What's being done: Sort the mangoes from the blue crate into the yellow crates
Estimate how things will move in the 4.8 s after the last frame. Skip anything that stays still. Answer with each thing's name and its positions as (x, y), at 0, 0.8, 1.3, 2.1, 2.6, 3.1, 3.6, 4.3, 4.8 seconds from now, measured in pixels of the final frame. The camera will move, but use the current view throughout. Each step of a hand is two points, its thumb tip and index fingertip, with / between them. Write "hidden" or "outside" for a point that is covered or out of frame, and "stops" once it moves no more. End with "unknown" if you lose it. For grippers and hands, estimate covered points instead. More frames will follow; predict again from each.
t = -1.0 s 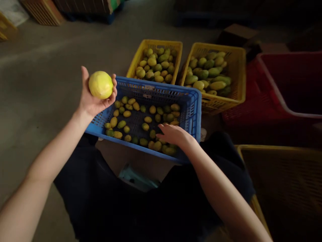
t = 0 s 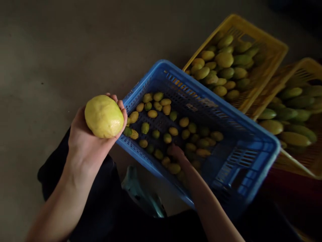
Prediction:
large pale yellow mango: (104, 116) (179, 145) (183, 152) (203, 177) (180, 144) (182, 143) (184, 143) (185, 143) (186, 145)
yellow-green mango: hidden (270, 186) (255, 185) (234, 194) (203, 169) (202, 172) (222, 175) (215, 167) (207, 168)
left hand: (93, 104)/(100, 93) (176, 131)/(189, 129) (182, 127)/(203, 131) (212, 152)/(230, 165) (174, 133)/(187, 132) unknown
right hand: (167, 149)/(167, 145) (267, 193)/(253, 161) (244, 212)/(271, 167) (211, 204)/(247, 180) (217, 176)/(202, 159) (216, 175)/(202, 155) (241, 172)/(224, 162) (235, 159)/(214, 158) (220, 159)/(211, 161)

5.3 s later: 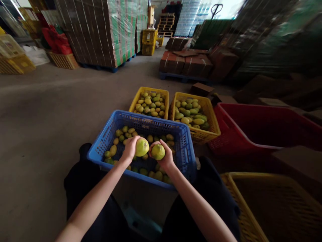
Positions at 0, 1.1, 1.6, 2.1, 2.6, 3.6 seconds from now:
large pale yellow mango: hidden (136, 140) (133, 139) (125, 138) (113, 141) (186, 101)
right hand: (159, 140)/(154, 146) (163, 138)/(156, 138) unknown

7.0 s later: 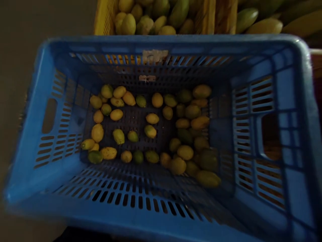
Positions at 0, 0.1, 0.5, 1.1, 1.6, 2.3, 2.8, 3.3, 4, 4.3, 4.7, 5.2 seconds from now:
ridged yellow mango: (129, 99) (129, 99) (129, 99) (129, 99) (133, 101) (93, 94) (113, 98) (112, 102) (122, 111) (126, 114) (125, 114) (123, 111)
small green mango: (133, 136) (133, 136) (133, 136) (133, 136) (133, 136) (133, 136) (137, 126) (148, 102) (139, 121) (139, 117) stops

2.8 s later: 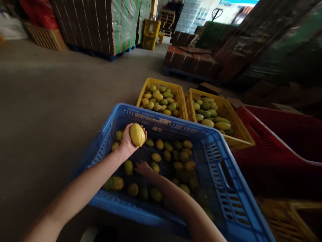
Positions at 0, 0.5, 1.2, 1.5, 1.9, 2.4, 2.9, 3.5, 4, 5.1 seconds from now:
ridged yellow mango: (137, 134) (138, 137) (140, 144) (141, 147) (140, 147) (139, 145) (143, 150) (139, 143) (148, 141) (152, 156)
small green mango: (150, 158) (166, 142) (164, 150) (158, 150) (158, 151) (157, 151) (165, 156) (164, 152) hidden hidden
left hand: (133, 124)/(140, 125) (138, 126)/(146, 131) unknown
right hand: (140, 170)/(136, 171) (161, 144)/(161, 142) (159, 156)/(166, 148) (165, 143)/(159, 152) (163, 144)/(158, 152) (161, 145)/(156, 150) (172, 145)/(165, 151) (170, 143)/(164, 149) (172, 138)/(166, 131) (155, 163)/(162, 145)

